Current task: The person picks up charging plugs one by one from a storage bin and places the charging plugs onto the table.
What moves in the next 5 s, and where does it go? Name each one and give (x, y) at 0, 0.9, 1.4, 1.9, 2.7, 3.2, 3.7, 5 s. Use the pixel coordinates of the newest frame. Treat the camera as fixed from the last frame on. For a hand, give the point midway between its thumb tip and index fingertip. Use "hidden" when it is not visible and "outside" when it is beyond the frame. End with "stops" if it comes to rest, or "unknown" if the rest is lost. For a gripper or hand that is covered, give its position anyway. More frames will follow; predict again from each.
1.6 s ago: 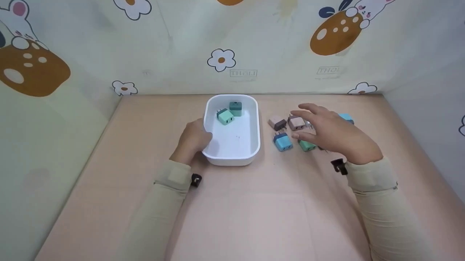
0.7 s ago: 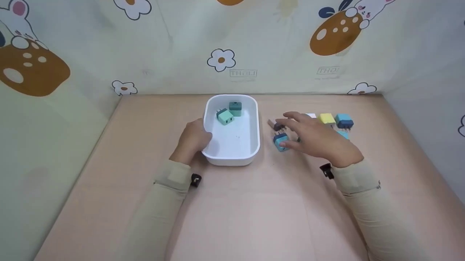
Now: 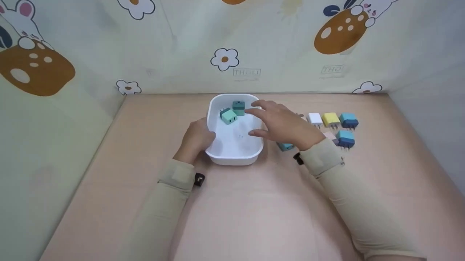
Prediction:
mint green charging plug: (229, 116) (226, 118) (227, 120) (229, 127) (234, 138) (234, 133) (240, 127) (296, 124)
right hand: (245, 126) (228, 125) (224, 126) (225, 127) (232, 143) (230, 137) (234, 133) (286, 127)

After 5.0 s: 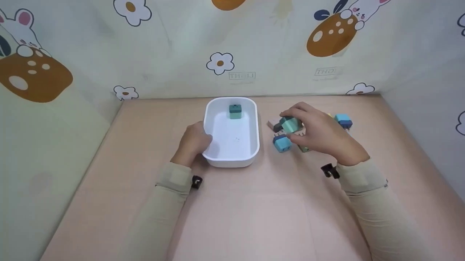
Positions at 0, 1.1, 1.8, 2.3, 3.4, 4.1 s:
mint green charging plug: (291, 125) (321, 116) (350, 111) (363, 117) (359, 136) (357, 139)
right hand: (281, 128) (312, 120) (339, 116) (350, 123) (350, 143) (348, 145)

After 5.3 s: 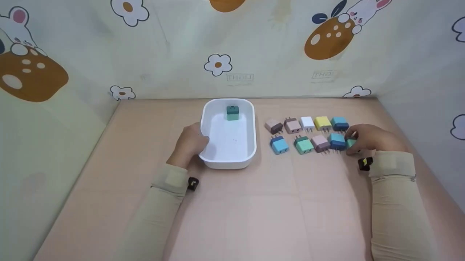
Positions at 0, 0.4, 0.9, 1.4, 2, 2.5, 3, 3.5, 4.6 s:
right hand: (344, 148) (344, 148) (350, 143) (344, 126) (334, 125) (324, 128) (307, 134) (275, 131) (226, 114)

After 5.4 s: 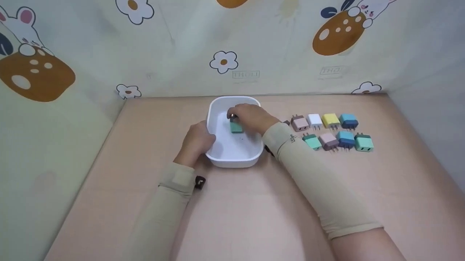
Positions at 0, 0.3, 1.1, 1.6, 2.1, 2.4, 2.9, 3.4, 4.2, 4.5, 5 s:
mint green charging plug: (236, 125) (234, 127) (228, 142) (232, 134) (250, 128) (262, 128) (278, 137) (286, 149) (290, 160) (289, 162) (288, 165)
right hand: (228, 121) (227, 130) (226, 146) (225, 137) (241, 133) (252, 134) (268, 141) (276, 152) (283, 164) (282, 167) (280, 170)

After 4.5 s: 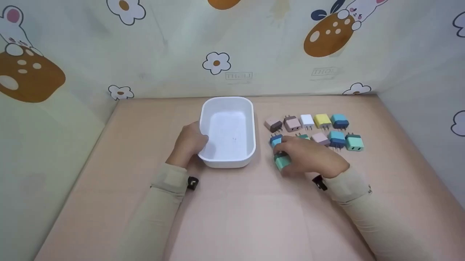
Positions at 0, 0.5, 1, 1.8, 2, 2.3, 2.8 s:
right hand: (275, 166) (273, 170) (272, 171) (271, 172) (271, 172) (270, 169) (273, 136)

